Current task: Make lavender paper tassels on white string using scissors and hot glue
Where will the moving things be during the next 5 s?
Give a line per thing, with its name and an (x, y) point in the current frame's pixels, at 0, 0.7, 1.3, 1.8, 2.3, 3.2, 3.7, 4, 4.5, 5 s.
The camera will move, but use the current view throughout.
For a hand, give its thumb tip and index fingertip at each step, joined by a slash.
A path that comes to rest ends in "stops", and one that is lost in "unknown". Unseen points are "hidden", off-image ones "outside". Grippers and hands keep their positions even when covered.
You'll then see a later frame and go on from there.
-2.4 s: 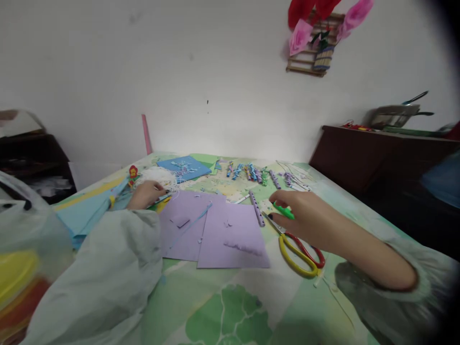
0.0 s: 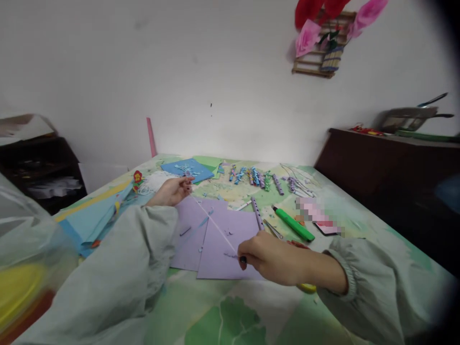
scissors with red and yellow handles: (282, 240) (289, 252) (293, 244) (290, 236) (230, 236) (243, 193) (248, 191) (252, 192) stops
piece of white string: (214, 224) (194, 214) (168, 201) (181, 204) (186, 190) (195, 166) (205, 168) (204, 186) (199, 199) (199, 203)
left hand: (188, 173)/(191, 176) (190, 187)/(193, 195) (189, 180)/(193, 191) (194, 191)/(198, 200) unknown
right hand: (249, 261)/(240, 274) (298, 268)/(294, 257) (294, 254)/(290, 237) (288, 246)/(273, 235) (235, 222)/(218, 237) (243, 182)/(231, 192) (255, 184)/(238, 189) (256, 186)/(239, 191) (257, 182)/(245, 195) (254, 181)/(242, 193)

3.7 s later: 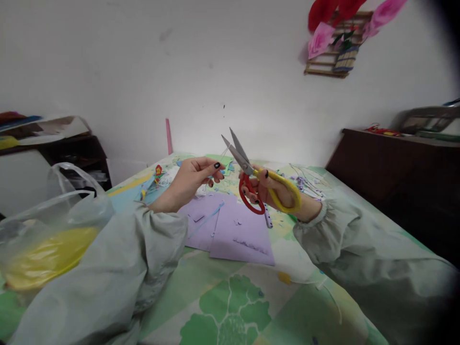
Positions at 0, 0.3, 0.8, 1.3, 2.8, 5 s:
scissors with red and yellow handles: (257, 178) (260, 180) (261, 181) (261, 180) (271, 185) (284, 209)
piece of white string: (221, 160) (219, 176) (214, 187) (214, 191) (198, 189) (221, 232)
left hand: (222, 166)/(223, 169) (224, 170)/(224, 174) (222, 178)/(222, 179) (218, 187)/(218, 188) (204, 180)/(203, 182) (220, 233)/(214, 237)
right hand: (262, 171)/(248, 178) (263, 174)/(249, 180) (264, 171)/(253, 183) (262, 171)/(252, 182) (259, 188)/(262, 190) (306, 281)/(301, 286)

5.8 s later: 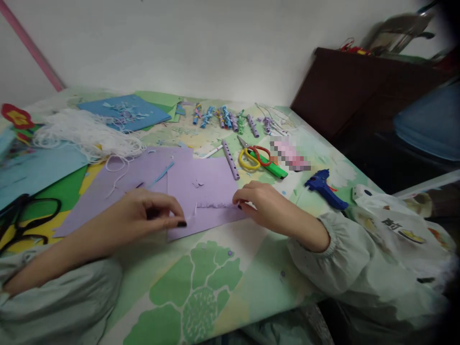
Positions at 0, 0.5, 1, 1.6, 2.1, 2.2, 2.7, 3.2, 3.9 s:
piece of white string: (191, 217) hidden hidden (205, 226) (178, 205) (178, 204) (186, 219) (186, 216) (186, 211)
yellow paper tassel on white string: (259, 201) (260, 188) stops
right hand: (245, 203)/(235, 206) (244, 236)/(227, 236) (272, 219)/(257, 214) (233, 223)/(225, 225) (232, 220)/(229, 226) (236, 218)/(234, 223) (234, 221)/(228, 222) (239, 223)/(231, 227) (255, 207)/(244, 210)

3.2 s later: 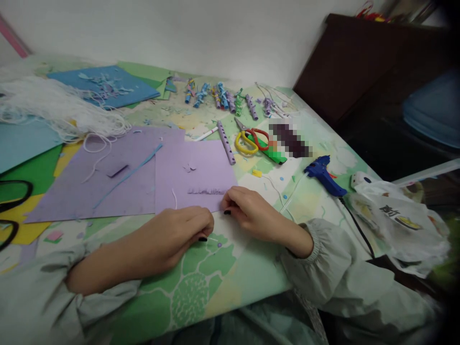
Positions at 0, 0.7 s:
left hand: (196, 232)/(199, 244) (198, 218)/(206, 225)
right hand: (233, 209)/(225, 213) (252, 192)/(239, 196)

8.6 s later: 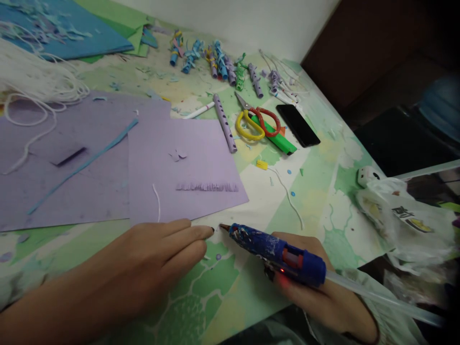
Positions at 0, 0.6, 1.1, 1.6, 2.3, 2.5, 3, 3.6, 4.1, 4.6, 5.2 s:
piece of white string: hidden (158, 198) (158, 198) (158, 197) (158, 197) (158, 198) (158, 197) (159, 197) (158, 197) (193, 197) (119, 190)
blue hot glue gun: (277, 253) (276, 250) (277, 254) (277, 255) (280, 253) (276, 256) (276, 251) (281, 248) (284, 247) (413, 214) (241, 152)
right hand: (278, 274)/(280, 280) (277, 268)/(280, 276) (277, 275)/(278, 278) (276, 277)/(285, 281) (279, 275)/(288, 282) (277, 278)/(282, 282) (278, 271)/(292, 284) (279, 267)/(272, 269) (280, 268)/(272, 256) (386, 234)/(372, 223) (239, 178)/(244, 167)

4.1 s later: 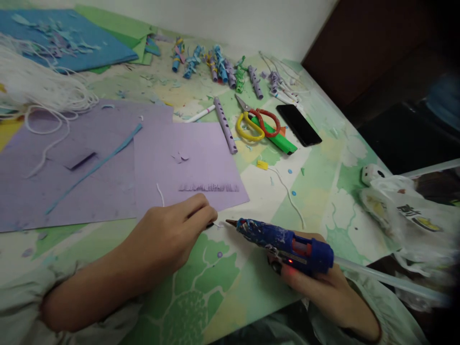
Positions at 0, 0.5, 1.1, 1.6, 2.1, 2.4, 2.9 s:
piece of white string: (162, 197) (194, 197) (125, 191) (131, 190) (145, 186) (147, 184) (133, 188)
blue hot glue gun: (285, 245) (408, 211) (240, 153) (231, 162) (256, 151) (288, 130) (240, 193)
fringed lavender paper strip: (209, 187) (209, 187) (207, 185) (206, 189) (216, 185) (230, 155) (211, 205)
left hand: (202, 220)/(212, 223) (173, 198)/(194, 200) (108, 160)/(122, 152) (116, 163)/(131, 157) (132, 174)/(146, 169) (135, 171)/(147, 167) (127, 160)/(129, 156)
right hand: (280, 266)/(272, 255) (382, 231)/(369, 221) (239, 179)/(244, 167) (234, 184)/(240, 177) (241, 185)/(243, 178) (257, 160)/(263, 152) (231, 223)/(234, 208)

